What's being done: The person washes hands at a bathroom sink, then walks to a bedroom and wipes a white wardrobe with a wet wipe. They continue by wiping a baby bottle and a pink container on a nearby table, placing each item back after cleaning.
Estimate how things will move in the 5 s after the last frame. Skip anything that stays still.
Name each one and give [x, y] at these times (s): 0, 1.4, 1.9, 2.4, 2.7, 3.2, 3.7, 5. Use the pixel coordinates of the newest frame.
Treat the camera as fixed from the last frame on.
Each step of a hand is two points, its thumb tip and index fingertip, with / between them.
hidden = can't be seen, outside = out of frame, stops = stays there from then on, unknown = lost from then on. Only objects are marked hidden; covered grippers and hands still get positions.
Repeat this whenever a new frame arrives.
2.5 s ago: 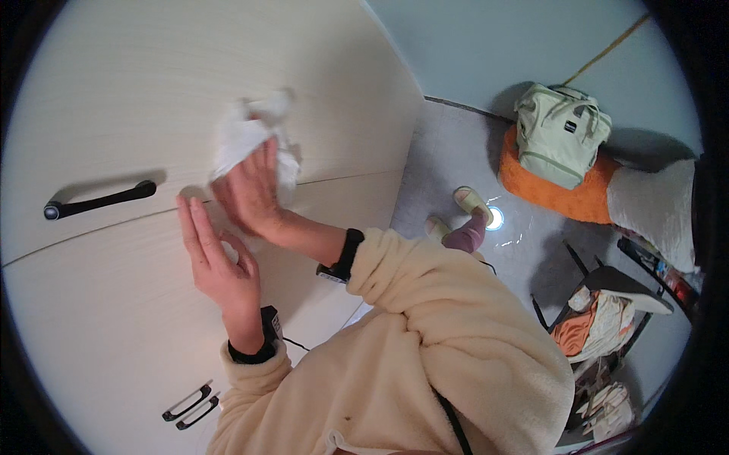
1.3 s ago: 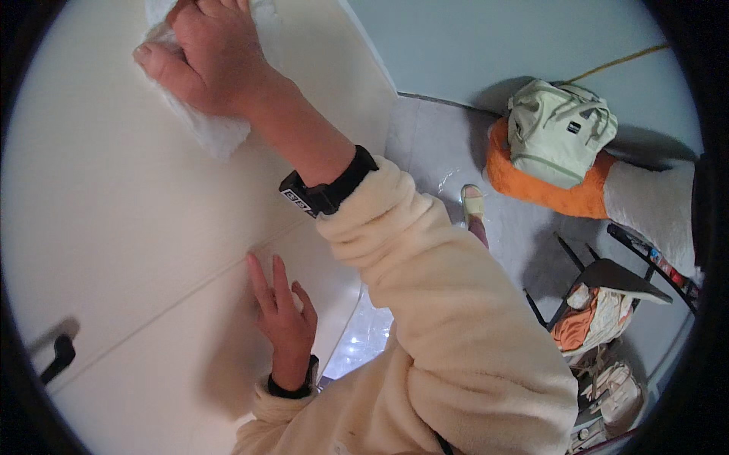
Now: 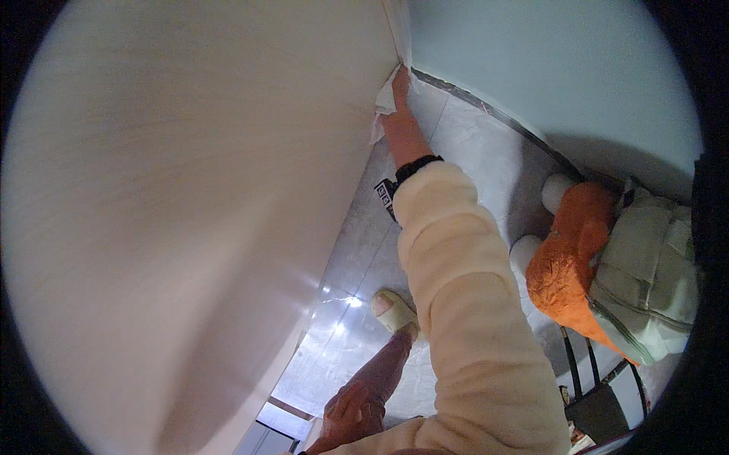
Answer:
white wet wipe: [385, 102] [358, 193] [306, 252] hidden hidden hidden hidden [202, 384]
small crumpled white tissue wad: hidden hidden hidden hidden hidden outside outside [451, 438]
left hand: [374, 404]/[373, 391] [383, 419]/[377, 401] [395, 427]/[390, 413] [339, 417]/[342, 410] [330, 438]/[331, 432] outside outside [439, 437]/[438, 434]
right hand: [402, 63]/[384, 57] [308, 227]/[341, 193] [280, 277]/[301, 251] unknown

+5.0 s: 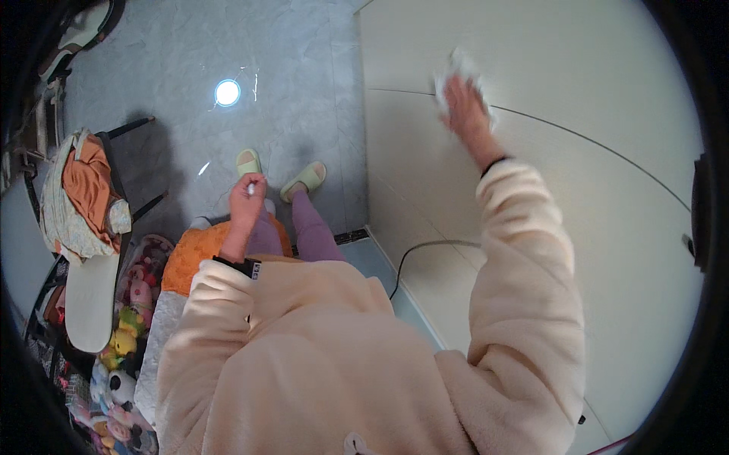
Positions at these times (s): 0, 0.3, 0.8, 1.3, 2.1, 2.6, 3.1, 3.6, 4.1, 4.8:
white wet wipe: [462, 82] [427, 219] [403, 126] [394, 77] [400, 190] [516, 120] [495, 265] hidden hidden [541, 12]
small crumpled white tissue wad: [251, 189] [266, 199] [287, 190] [296, 192] [280, 204] [205, 169] [212, 152] [212, 139] [229, 88] [236, 10]
left hand: [262, 183]/[263, 181] [276, 192]/[277, 190] [296, 184]/[295, 183] [305, 186]/[304, 185] [288, 198]/[286, 197] [216, 162]/[215, 160] [227, 147]/[228, 140] [230, 137]/[231, 126] [250, 81]/[253, 73] [255, 3]/outside
right hand: [447, 120]/[448, 92] [411, 215]/[413, 203] [387, 133]/[391, 130] [381, 83]/[386, 85] [393, 193]/[392, 181] [485, 133]/[497, 101] [482, 239]/[499, 222] unknown

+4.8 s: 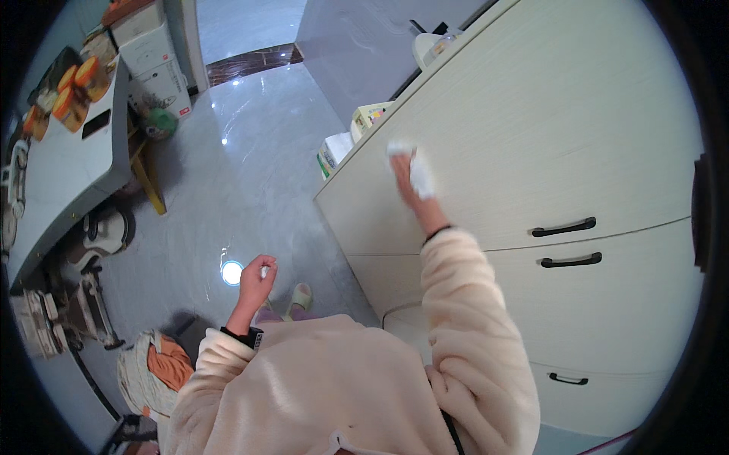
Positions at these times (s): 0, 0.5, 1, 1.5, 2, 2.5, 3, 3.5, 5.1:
white wet wipe: [415, 171] [512, 183] [488, 230] [436, 121] [432, 237] [404, 210] [375, 154] [362, 168] [338, 215]
small crumpled white tissue wad: [264, 272] [259, 238] [243, 260] [223, 279] [222, 286] [261, 279] [276, 293] [292, 293] [304, 280]
left hand: [272, 266]/[271, 261] [270, 237]/[270, 232] [254, 257]/[254, 255] [230, 273]/[229, 268] [229, 280]/[228, 275] [266, 274]/[263, 271] [281, 287]/[279, 285] [295, 287]/[294, 285] [308, 276]/[306, 272]
right hand: [402, 174]/[397, 158] [480, 190]/[490, 164] [498, 231]/[482, 211] [419, 142]/[409, 117] [424, 244]/[416, 235] [400, 221]/[391, 208] [374, 178]/[364, 165] [363, 191]/[357, 185] [330, 217]/[329, 213]

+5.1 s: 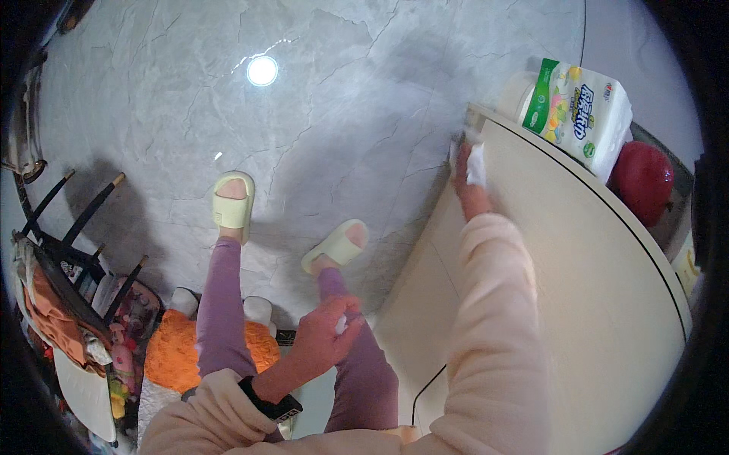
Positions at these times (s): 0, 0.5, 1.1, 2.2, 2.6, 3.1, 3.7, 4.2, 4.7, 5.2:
white wet wipe: [473, 163] [466, 267] hidden hidden hidden hidden hidden hidden hidden hidden
small crumpled white tissue wad: [341, 324] [302, 324] [218, 396] hidden hidden hidden hidden hidden hidden hidden
left hand: [355, 320]/[357, 301] [312, 321]/[310, 307] [242, 400]/[233, 383] unknown
right hand: [461, 156]/[460, 142] [442, 277]/[454, 249] unknown

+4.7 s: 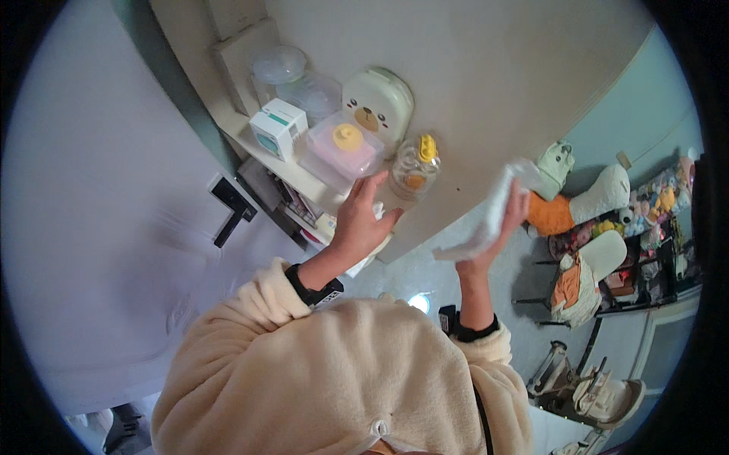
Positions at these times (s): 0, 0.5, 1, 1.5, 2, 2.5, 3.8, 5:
white wet wipe: [492, 216] [404, 153] [417, 161] [437, 159] [459, 171] [477, 175] [490, 207] [489, 214]
clear baby bottle with yellow top: [417, 166] [405, 167] [415, 170] [419, 177] [435, 184] [449, 192] [453, 205] [461, 218]
small crumpled white tissue wad: [378, 210] hidden hidden hidden [405, 228] [417, 239] [415, 254] [426, 231]
left hand: [400, 215]/[389, 179] [409, 200]/[392, 166] [413, 190]/[399, 158] [417, 190]/[398, 164] [416, 198]/[410, 176] [434, 212]/[422, 172] [425, 223]/[434, 206] [453, 257]/[449, 186]
right hand: [468, 213]/[503, 181] [402, 160]/[411, 138] [413, 166]/[424, 138] [445, 157]/[439, 142] [460, 169]/[462, 142] [484, 166]/[474, 148] [481, 186]/[462, 163] [493, 207]/[477, 192]

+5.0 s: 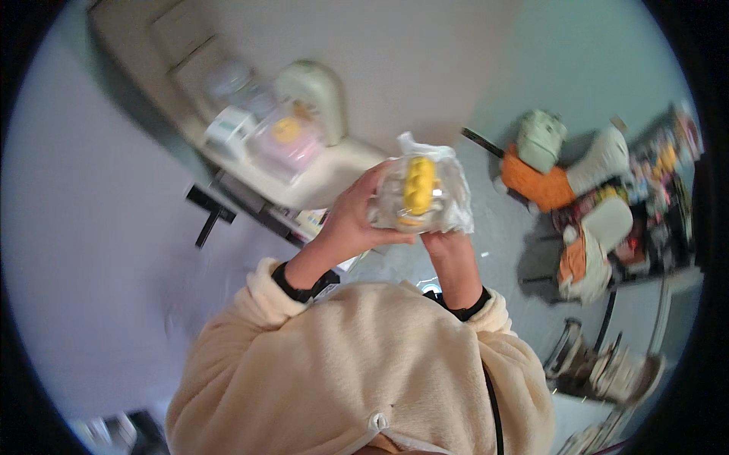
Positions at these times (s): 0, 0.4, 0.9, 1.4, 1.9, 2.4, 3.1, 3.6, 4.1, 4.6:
white wet wipe: [449, 188] [453, 270] [437, 411] [470, 438] [460, 451] [472, 452] outside [543, 413] [453, 304] [360, 165]
clear baby bottle with yellow top: [412, 196] [429, 243] [450, 391] [500, 434] [529, 403] [523, 400] [520, 401] hidden hidden hidden
small crumpled white tissue wad: [372, 213] hidden hidden hidden hidden hidden hidden hidden [338, 268] [257, 172]
left hand: [408, 238]/[392, 163] [409, 279]/[440, 227] [421, 399]/[472, 384] [479, 438]/[513, 424] [514, 413]/[533, 395] [509, 408]/[527, 391] [505, 403]/[530, 384] [478, 367]/[487, 352] [357, 275]/[356, 259] [270, 159]/[259, 150]
right hand: [452, 180]/[433, 166] [456, 250]/[434, 231] [467, 387]/[465, 370] [488, 425]/[482, 416] [463, 451]/[464, 445] [478, 451]/[478, 446] outside [532, 406]/[525, 390] [480, 293]/[458, 280] [354, 173]/[371, 142]

